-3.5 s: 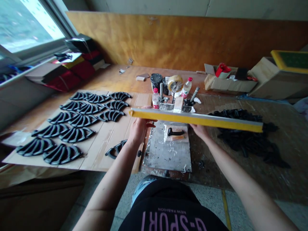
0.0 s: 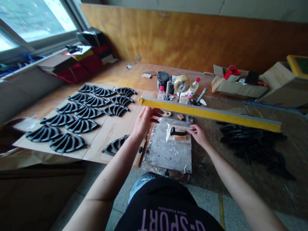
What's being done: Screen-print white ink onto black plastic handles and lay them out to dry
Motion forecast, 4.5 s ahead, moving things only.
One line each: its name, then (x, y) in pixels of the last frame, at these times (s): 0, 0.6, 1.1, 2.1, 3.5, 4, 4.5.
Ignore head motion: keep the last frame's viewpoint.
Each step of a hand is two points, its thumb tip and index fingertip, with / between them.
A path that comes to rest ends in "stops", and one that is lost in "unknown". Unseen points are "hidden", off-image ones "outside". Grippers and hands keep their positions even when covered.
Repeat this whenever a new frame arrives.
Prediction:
screen-printing frame with green mesh: (197, 112) (190, 104) stops
nested bunch of black plastic handles: (116, 145) (116, 145) (112, 149) (115, 131) hidden hidden (110, 122)
black plastic handle: (107, 150) (107, 150) (101, 155) (106, 130) hidden hidden hidden
black plastic handle: (179, 132) (128, 144) (135, 141) stops
left hand: (149, 105)/(157, 106) (120, 146)/(128, 152) (105, 155)/(109, 165) (120, 141)/(117, 135) unknown
right hand: (187, 132)/(187, 129) (131, 151)/(129, 146) (122, 148)/(126, 146) (116, 145)/(119, 139) (288, 159)/(293, 163) (254, 144)/(255, 144) (224, 150)/(228, 143)

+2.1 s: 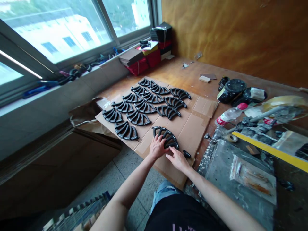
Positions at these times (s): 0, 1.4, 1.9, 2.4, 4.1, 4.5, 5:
screen-printing frame with green mesh: (277, 142) (277, 142) (277, 142) (277, 142) (238, 186) (228, 181) (231, 183)
small wooden squeegee: (291, 146) (291, 146) (291, 146) (291, 146) (291, 146) (272, 171) (284, 201)
nested bunch of black plastic handles: (166, 136) hidden hidden (164, 125) stops
right hand: (167, 154)/(168, 146) outside outside outside outside (271, 175)/(265, 173) (270, 191)/(263, 188)

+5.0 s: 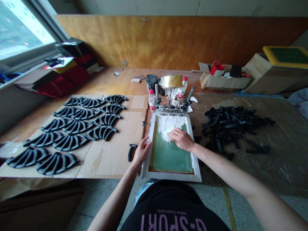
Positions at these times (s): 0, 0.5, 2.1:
screen-printing frame with green mesh: (172, 146) (178, 130) (173, 142)
small wooden squeegee: (172, 136) (176, 107) (176, 107)
left hand: (151, 142)/(150, 138) (139, 119)/(148, 120) (143, 131)/(149, 130)
right hand: (174, 136)/(171, 137) (195, 110)/(195, 108) (194, 124)/(192, 123)

